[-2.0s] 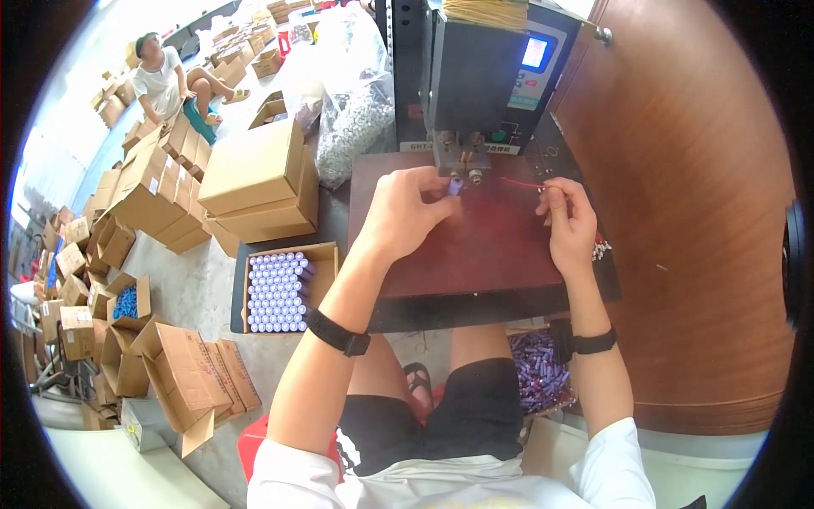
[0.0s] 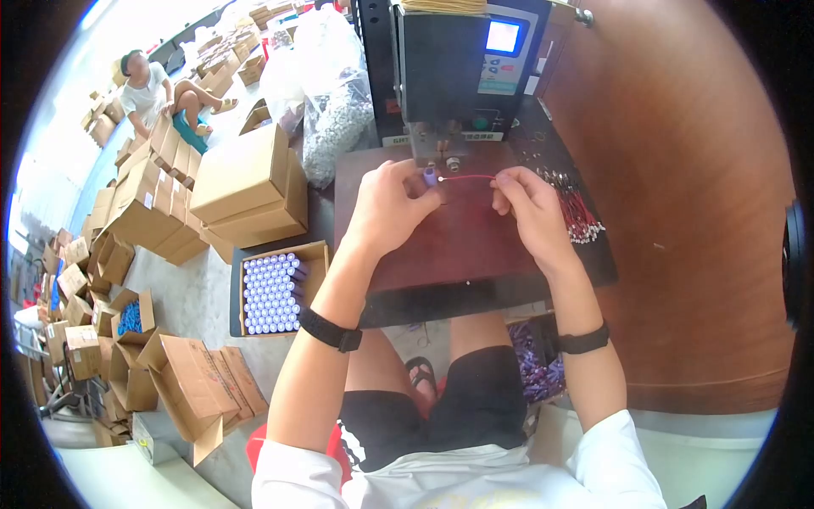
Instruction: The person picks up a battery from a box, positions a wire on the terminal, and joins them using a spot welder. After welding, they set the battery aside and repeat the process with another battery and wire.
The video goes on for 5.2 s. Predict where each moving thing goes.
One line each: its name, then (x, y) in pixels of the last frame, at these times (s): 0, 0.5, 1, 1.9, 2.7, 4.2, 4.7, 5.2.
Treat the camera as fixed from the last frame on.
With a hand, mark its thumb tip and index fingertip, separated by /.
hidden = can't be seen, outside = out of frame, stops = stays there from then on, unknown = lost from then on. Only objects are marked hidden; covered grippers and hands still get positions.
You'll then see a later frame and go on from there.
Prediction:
purple cylindrical battery: (431, 177) (434, 177) (434, 178) (435, 175) (489, 210) hidden hidden hidden
red wire with white connector: (476, 177) (475, 170) (475, 167) (475, 167) (526, 201) hidden hidden hidden
purple cylindrical battery: hidden hidden hidden hidden hidden hidden (345, 212) (412, 185)
red wire with white connector: hidden hidden hidden hidden hidden hidden (567, 191) (507, 182)
left hand: (436, 191)/(420, 187) (439, 193)/(431, 178) (440, 193)/(427, 177) (437, 193)/(426, 177) (448, 216)/(440, 197) (298, 271)/(294, 255) (350, 214)/(344, 202) (416, 198)/(406, 183)
right hand: (501, 177)/(491, 188) (495, 171)/(486, 182) (495, 169)/(488, 180) (493, 170)/(487, 180) (559, 203)/(551, 210) (574, 237)/(574, 236) (584, 194)/(578, 197) (527, 189)/(519, 191)

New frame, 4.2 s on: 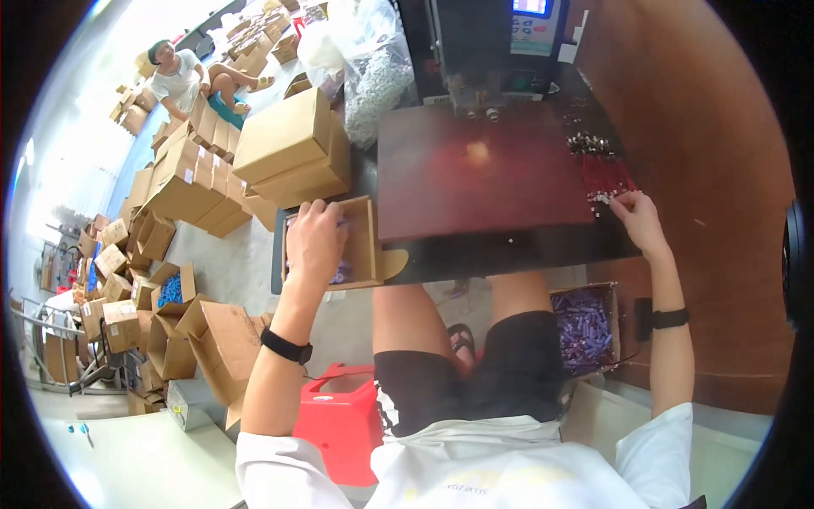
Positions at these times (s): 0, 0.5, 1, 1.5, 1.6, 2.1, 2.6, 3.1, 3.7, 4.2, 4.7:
purple cylindrical battery: hidden (388, 166) (454, 140) (473, 139) (473, 138) (477, 137) (477, 137) (478, 138) (469, 136) (472, 135) (477, 136)
red wire with white connector: hidden (607, 151) (548, 140) (549, 139) (551, 138) (549, 139) (548, 146) (550, 145) (544, 146) (519, 129) (517, 132)
left hand: (342, 228)/(338, 213) (393, 168)/(388, 156) (459, 152)/(448, 139) (473, 152)/(460, 139) (475, 153)/(462, 139) (475, 153)/(464, 139) (478, 153)/(471, 140) (479, 152)/(470, 141) (474, 148)/(461, 141) (482, 151)/(462, 145) (485, 149)/(468, 144)
right hand: (616, 205)/(616, 204) (624, 155)/(618, 158) (567, 146)/(560, 149) (567, 148)/(566, 151) (571, 148)/(568, 150) (571, 149)/(569, 149) (569, 157)/(570, 154) (572, 156)/(574, 152) (576, 151)/(570, 153) (541, 142)/(535, 145) (537, 144)/(534, 147)

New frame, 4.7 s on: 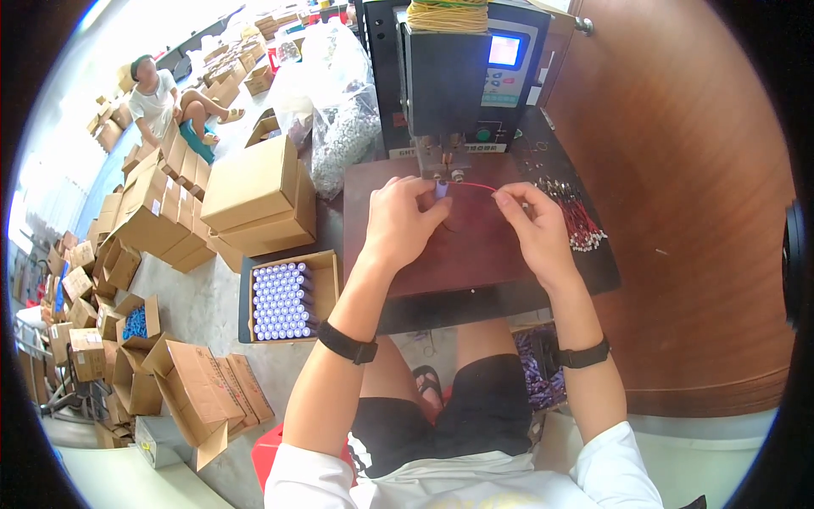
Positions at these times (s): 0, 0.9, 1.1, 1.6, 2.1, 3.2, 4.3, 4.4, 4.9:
purple cylindrical battery: (441, 190) (507, 232) (583, 294) hidden hidden hidden hidden hidden hidden
red wire with white connector: (481, 186) (549, 231) (617, 287) hidden hidden hidden hidden hidden hidden
purple cylindrical battery: hidden hidden hidden hidden hidden (413, 202) (441, 190) (440, 190) (434, 192)
red wire with white connector: hidden hidden hidden hidden hidden (518, 187) (513, 178) (515, 176) (486, 203)
left hand: (448, 203)/(432, 197) (462, 231)/(454, 208) (463, 228)/(453, 212) (445, 221)/(437, 213) (308, 286)/(302, 268) (417, 214)/(403, 204) (443, 204)/(433, 194) (443, 203)/(431, 193) (438, 204)/(426, 197)
right hand: (500, 197)/(496, 199) (570, 243)/(567, 246) (636, 294)/(632, 297) (569, 280)/(574, 279) (564, 252)/(569, 248) (534, 210)/(528, 218) (530, 196)/(522, 204) (531, 195)/(524, 205) (513, 221)/(512, 233)

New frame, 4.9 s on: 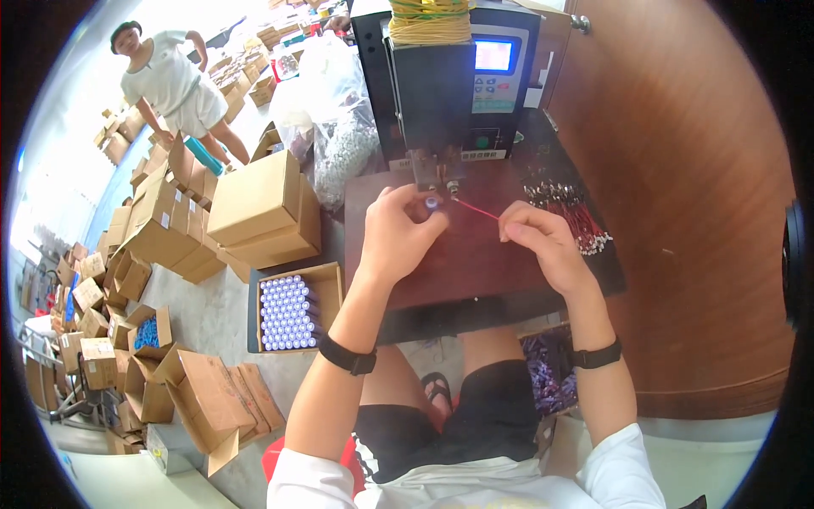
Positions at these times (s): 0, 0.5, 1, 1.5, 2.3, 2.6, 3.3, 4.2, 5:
purple cylindrical battery: hidden hidden hidden hidden hidden hidden hidden (388, 237) (419, 218)
red wire with white connector: hidden hidden hidden hidden hidden hidden hidden (536, 212) (503, 185)
left hand: (436, 215)/(425, 208) (445, 215)/(429, 205) (445, 215)/(429, 205) (444, 214)/(428, 200) (461, 232)/(449, 225) (456, 229)/(444, 225) (316, 318)/(312, 309) (397, 238)/(386, 226) (430, 229)/(414, 219)
right hand: (511, 230)/(510, 242) (491, 225)/(491, 238) (488, 227)/(490, 240) (488, 228)/(489, 238) (598, 347)/(598, 348) (570, 309)/(569, 312) (586, 237)/(587, 239) (559, 213)/(556, 217) (529, 180)/(523, 181)

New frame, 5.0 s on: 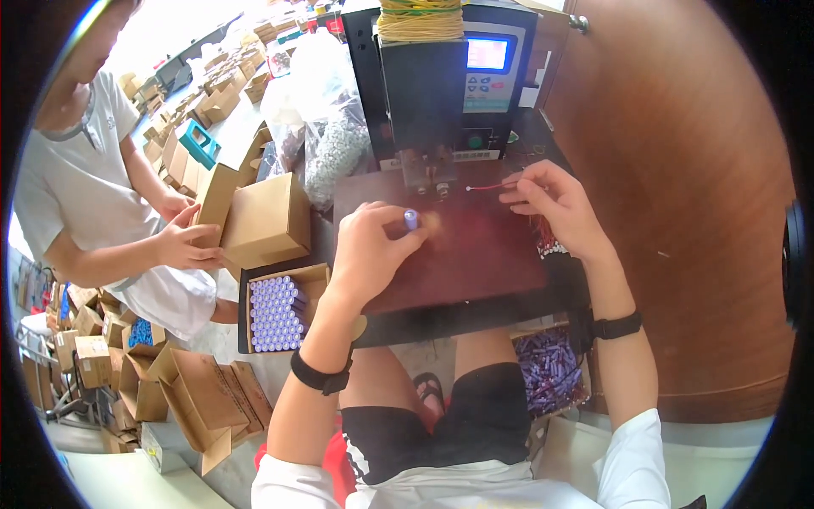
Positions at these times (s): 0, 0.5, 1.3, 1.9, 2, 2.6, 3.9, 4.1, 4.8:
purple cylindrical battery: (411, 220) (430, 203) (430, 200) (431, 203) (429, 203) (401, 192) (430, 200) (431, 202) hidden
red wire with white connector: (497, 187) (493, 183) (494, 185) (497, 197) (496, 199) (460, 221) (468, 192) (470, 197) hidden
left hand: (421, 231)/(406, 221) (436, 214)/(422, 210) (439, 213)/(423, 207) (431, 214)/(416, 203) (430, 214)/(416, 205) (412, 204)/(404, 193) (437, 215)/(422, 211) (439, 215)/(425, 204) (454, 241)/(444, 228)
right hand: (525, 182)/(518, 183) (520, 183)/(512, 182) (520, 184)/(515, 184) (515, 198)/(511, 200) (513, 200)/(509, 202) (481, 232)/(478, 234) (485, 199)/(483, 195) (491, 203)/(489, 200) (598, 315)/(600, 317)

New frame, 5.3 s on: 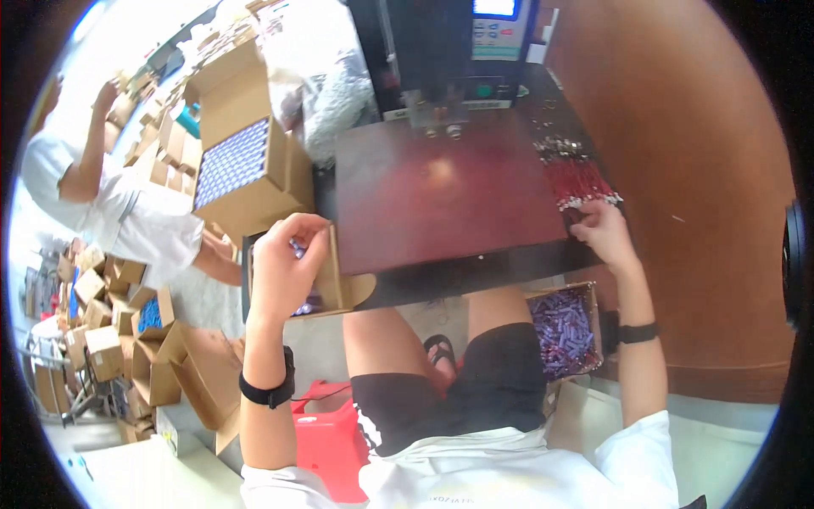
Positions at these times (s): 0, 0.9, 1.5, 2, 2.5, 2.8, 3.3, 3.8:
purple cylindrical battery: hidden hidden (321, 219) (431, 159) (439, 149) (439, 148) (437, 148) (413, 149)
red wire with white connector: hidden hidden (618, 162) (509, 137) (501, 131) (502, 132) (502, 127) (478, 153)
left hand: (327, 237)/(323, 228) (309, 281)/(304, 280) (331, 221)/(318, 215) (436, 174)/(423, 164) (440, 163)/(428, 154) (441, 161)/(429, 153) (440, 161)/(426, 152) (416, 150)/(410, 142)
right hand: (574, 227)/(578, 214) (605, 202)/(604, 204) (634, 163)/(629, 166) (531, 129)/(523, 138) (524, 119)/(516, 130) (523, 119)/(516, 131) (524, 127)/(515, 134) (504, 151)/(502, 155)

